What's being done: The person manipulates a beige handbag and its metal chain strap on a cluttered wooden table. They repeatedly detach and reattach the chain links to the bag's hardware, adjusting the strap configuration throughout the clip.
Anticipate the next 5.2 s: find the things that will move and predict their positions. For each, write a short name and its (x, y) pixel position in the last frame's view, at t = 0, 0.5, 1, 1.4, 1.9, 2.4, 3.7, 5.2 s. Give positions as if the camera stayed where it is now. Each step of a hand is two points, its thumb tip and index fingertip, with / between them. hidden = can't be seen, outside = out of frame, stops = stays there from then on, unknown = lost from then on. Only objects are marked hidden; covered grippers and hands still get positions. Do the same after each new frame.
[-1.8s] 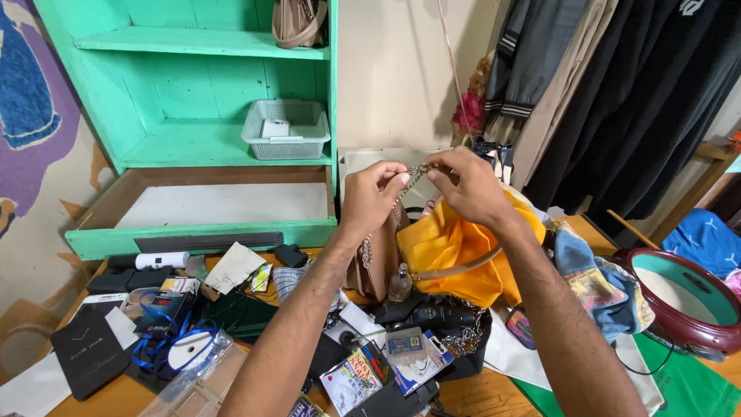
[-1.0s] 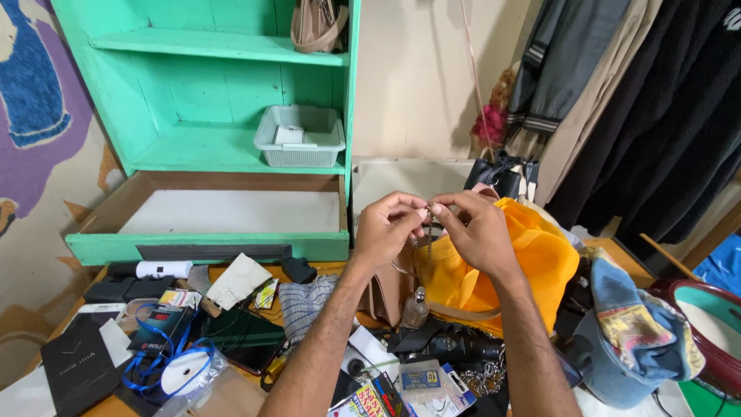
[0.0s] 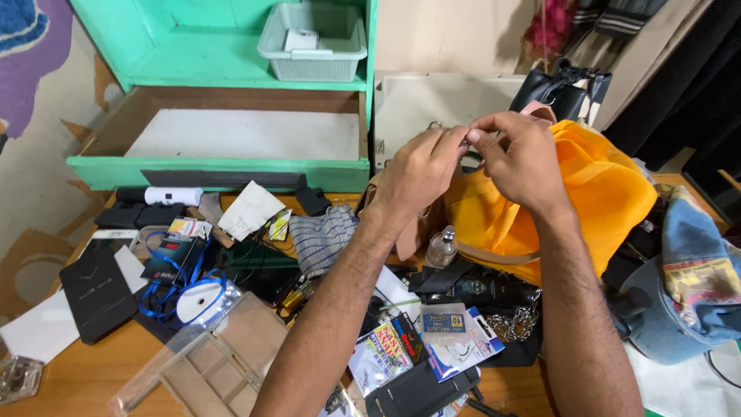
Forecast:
beige handbag: (411, 232) (416, 231) (417, 230) (417, 230) (415, 229) (409, 231) (431, 216) (415, 202)
metal chain and beige leather strap: (465, 145) (462, 143) (463, 143) (469, 145) (464, 148) (469, 146) (560, 60) (461, 105)
left hand: (461, 146)/(466, 130) (459, 146)/(466, 128) (457, 148)/(461, 130) (462, 153)/(465, 135) (461, 156)/(458, 136) (466, 158)/(468, 144) (523, 103)/(517, 99) (444, 106)/(451, 107)
right hand: (472, 136)/(470, 130) (469, 137)/(465, 131) (472, 136)/(468, 136) (479, 133)/(473, 127) (470, 139)/(474, 138) (473, 138)/(471, 135) (698, 43)/(682, 16) (542, 122)/(538, 127)

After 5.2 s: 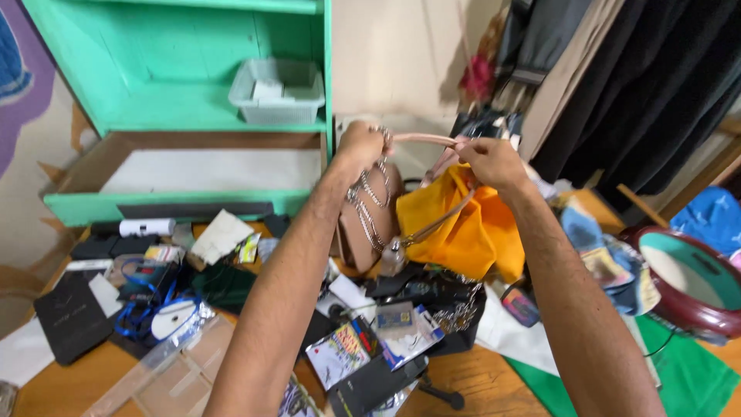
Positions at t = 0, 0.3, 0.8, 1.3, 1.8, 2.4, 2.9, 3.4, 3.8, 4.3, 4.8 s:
beige handbag: (368, 220) (372, 227) (368, 220) (369, 222) (367, 223) (365, 221) (358, 227) stops
metal chain and beige leather strap: (399, 139) (398, 152) (432, 157) (414, 162) (386, 169) (385, 167) (356, 199) (355, 201) (353, 200) stops
left hand: (385, 140)/(391, 141) (384, 144)/(402, 135) (416, 172)/(412, 158) (402, 160)/(410, 163) (376, 132)/(390, 143) (382, 136)/(393, 147) (345, 188)/(354, 181) (346, 195)/(347, 181) (344, 199)/(348, 190) (346, 202)/(347, 192) (345, 194)/(344, 185)
right hand: (462, 150)/(461, 154) (416, 171)/(417, 160) (419, 157)/(421, 143) (427, 150)/(416, 153) (388, 175)/(390, 170) (388, 173)/(389, 170) (362, 195)/(350, 187) (359, 202)/(350, 192) (359, 197)/(348, 191) (362, 188)/(355, 180) (361, 198)/(356, 188)

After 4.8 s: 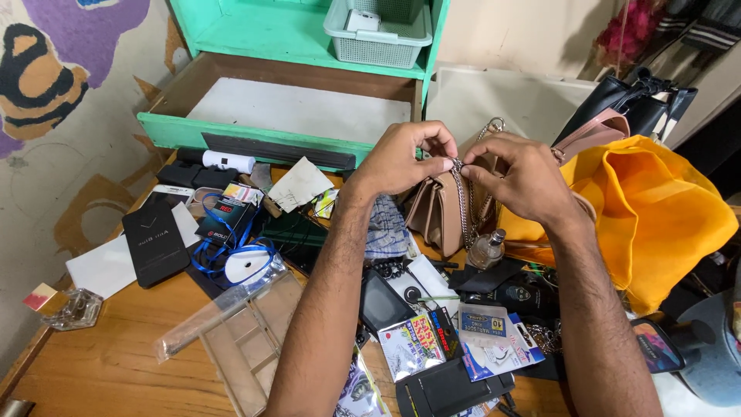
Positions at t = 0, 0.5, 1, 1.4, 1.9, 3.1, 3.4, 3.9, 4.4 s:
metal chain and beige leather strap: (457, 170) (460, 171) (458, 170) (458, 172) (456, 170) (484, 150) (486, 157) (476, 174) (479, 171)
left hand: (451, 167)/(453, 155) (455, 176)/(455, 158) (451, 172)/(452, 158) (450, 168)/(453, 157) (448, 166)/(452, 154) (481, 159)/(481, 147) (477, 158)/(485, 139) (473, 160)/(476, 151) (476, 164)/(478, 156)
right hand: (469, 174)/(467, 161) (474, 160)/(466, 152) (469, 173)/(452, 154) (468, 171)/(455, 158) (484, 171)/(460, 158) (488, 151)/(484, 133) (494, 149)/(490, 133) (480, 179)/(479, 169) (481, 175)/(477, 162)

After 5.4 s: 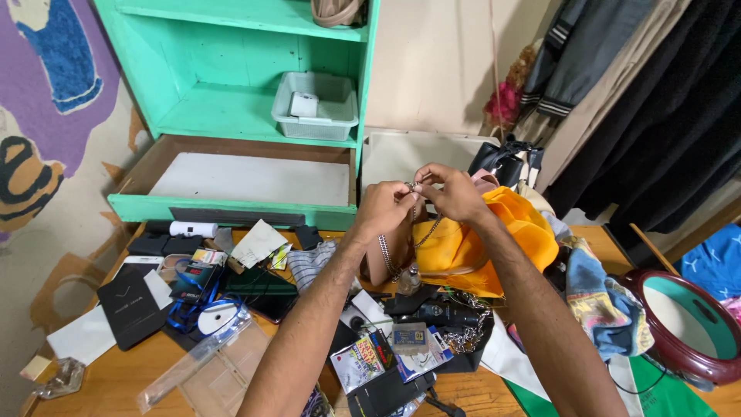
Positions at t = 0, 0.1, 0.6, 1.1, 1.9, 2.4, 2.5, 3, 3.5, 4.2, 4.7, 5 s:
beige handbag: (390, 248) (391, 250) (379, 236) (395, 236) (401, 237) stops
metal chain and beige leather strap: (416, 191) (418, 193) (471, 191) (511, 195) (526, 220) (526, 223) (527, 224) (532, 225) (533, 230) stops
left hand: (417, 197)/(415, 194) (421, 196)/(416, 191) (466, 186)/(458, 185) (509, 189)/(504, 190) (513, 221)/(517, 213) (513, 217)/(523, 212) (512, 215)/(522, 211) (511, 217)/(523, 211) (528, 227)/(528, 225) (516, 222)/(524, 212) (511, 226)/(515, 215) (511, 226)/(512, 216)
right hand: (419, 191)/(416, 183) (420, 189)/(419, 182) (468, 172)/(466, 169) (512, 196)/(516, 185) (530, 219)/(531, 207) (529, 223)/(532, 209) (530, 224)/(534, 210) (532, 225)/(547, 204) (529, 227)/(541, 211) (533, 226)/(543, 212) (532, 229)/(549, 205) (532, 232)/(550, 208)

